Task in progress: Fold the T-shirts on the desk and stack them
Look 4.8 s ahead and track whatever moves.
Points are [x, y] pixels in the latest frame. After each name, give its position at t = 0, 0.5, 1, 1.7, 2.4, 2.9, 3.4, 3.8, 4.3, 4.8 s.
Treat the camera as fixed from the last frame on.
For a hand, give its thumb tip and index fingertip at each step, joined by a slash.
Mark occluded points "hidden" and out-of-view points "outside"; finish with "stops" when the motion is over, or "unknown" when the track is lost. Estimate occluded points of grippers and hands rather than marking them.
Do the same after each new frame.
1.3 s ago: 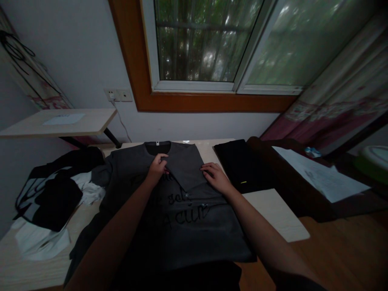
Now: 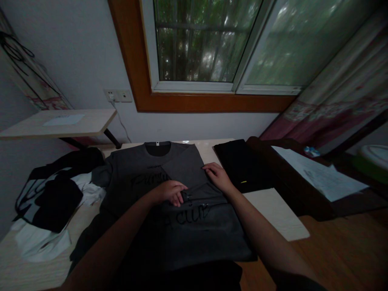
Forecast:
left hand: [187, 188]/[188, 191] [172, 179]/[176, 172] [171, 181]/[174, 170] [141, 169]/[141, 160] [152, 175]/[151, 166] [159, 170]/[158, 161] [149, 158]/[145, 151] [146, 156]/[142, 150] [146, 158]/[147, 151] [145, 155]/[142, 149]
right hand: [207, 170]/[203, 169] [199, 172]/[195, 163] [180, 160]/[185, 152] [196, 157]/[196, 152] [204, 157]/[207, 151] [211, 156]/[211, 149] [194, 154]/[199, 147] [193, 156]/[195, 149] [185, 154]/[186, 147] [188, 151]/[189, 146]

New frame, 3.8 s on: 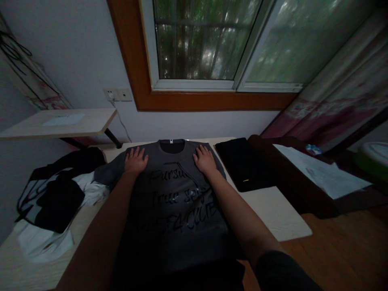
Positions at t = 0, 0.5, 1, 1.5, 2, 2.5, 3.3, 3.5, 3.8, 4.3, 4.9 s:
left hand: [147, 156]/[143, 149] [148, 158]/[149, 151] [147, 155]/[144, 148] [149, 155]/[147, 148] [147, 158]/[143, 151] [145, 162]/[142, 155] [149, 170]/[149, 161] [147, 175]/[149, 167] [127, 176]/[128, 168] [106, 180]/[107, 176] [111, 151]/[107, 149]
right hand: [195, 155]/[197, 148] [187, 153]/[188, 146] [190, 151]/[191, 146] [188, 153]/[188, 146] [189, 152]/[189, 146] [194, 153]/[194, 150] [195, 158]/[194, 152] stops

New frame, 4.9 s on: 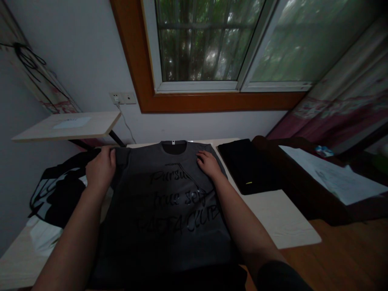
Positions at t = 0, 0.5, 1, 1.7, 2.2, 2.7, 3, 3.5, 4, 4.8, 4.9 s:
left hand: [114, 152]/[111, 150] [141, 153]/[144, 149] [117, 193]/[123, 181] [119, 191]/[122, 185] [119, 192]/[124, 185] [118, 193]/[124, 186] [116, 193]/[124, 186] [132, 162]/[132, 162] [138, 155]/[137, 155] [135, 153]/[135, 154] [134, 154]/[133, 153]
right hand: [198, 159]/[196, 155] [199, 159]/[196, 155] [198, 160]/[195, 155] [142, 203]/[139, 195] [140, 196]/[138, 193] [162, 173]/[161, 166] [164, 172]/[162, 165] [164, 172]/[161, 165] [163, 171]/[160, 168] stops

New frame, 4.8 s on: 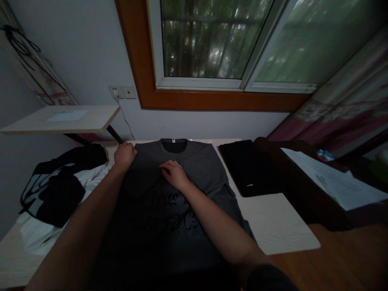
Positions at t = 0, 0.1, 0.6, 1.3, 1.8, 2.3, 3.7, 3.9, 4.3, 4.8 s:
left hand: [134, 150]/[133, 151] [133, 151]/[132, 150] [150, 156]/[151, 154] [149, 157]/[149, 148] [149, 157]/[150, 150] [150, 157]/[150, 149] [153, 179]/[154, 168] [143, 181]/[144, 173] [126, 181]/[127, 173] [127, 176]/[129, 166]
right hand: [163, 170]/[159, 167] [163, 171]/[159, 167] [164, 171]/[160, 164] [163, 174]/[158, 168] [177, 153]/[172, 150] [187, 152]/[188, 146] [196, 182]/[194, 171] [203, 178]/[201, 170] [214, 177]/[213, 169] [212, 172]/[214, 163]

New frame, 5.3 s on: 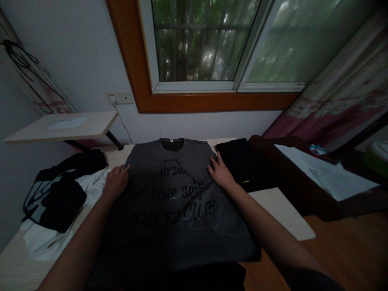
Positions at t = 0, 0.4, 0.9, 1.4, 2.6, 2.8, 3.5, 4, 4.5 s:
dark gray T-shirt with black lettering: [173, 196] [174, 196] [173, 196] [173, 189] [173, 186] [173, 186] [173, 182] stops
left hand: [127, 174]/[129, 166] [125, 174]/[128, 169] [123, 175]/[128, 169] [125, 167]/[130, 161] [131, 171]/[129, 163] [129, 171]/[128, 163] [130, 162]/[130, 154] [130, 161]/[129, 153] [131, 177]/[134, 168]
right hand: [208, 166]/[210, 158] [210, 169]/[212, 161] [210, 169]/[212, 160] [207, 161]/[209, 154] [208, 164]/[208, 157] [209, 163]/[209, 157] [205, 154]/[205, 148] [205, 155]/[205, 148] [219, 172]/[216, 164]

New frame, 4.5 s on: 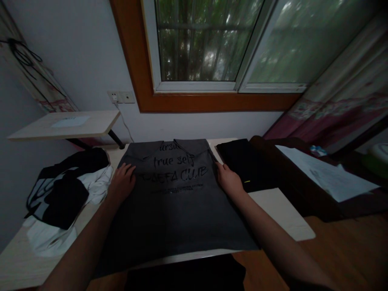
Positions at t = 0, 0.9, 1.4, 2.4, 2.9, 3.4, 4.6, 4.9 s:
left hand: [133, 175]/[136, 167] [135, 186]/[141, 177] [134, 186]/[138, 177] [150, 179]/[153, 171] [165, 169]/[166, 161] [142, 176]/[143, 169] [128, 167]/[127, 160] [128, 166]/[128, 159]
right hand: [220, 171]/[217, 164] [207, 177]/[200, 168] [184, 170]/[186, 161] [190, 167]/[189, 160] [176, 168]/[177, 160] [200, 168]/[199, 161] [208, 160]/[210, 153] [209, 160]/[210, 153]

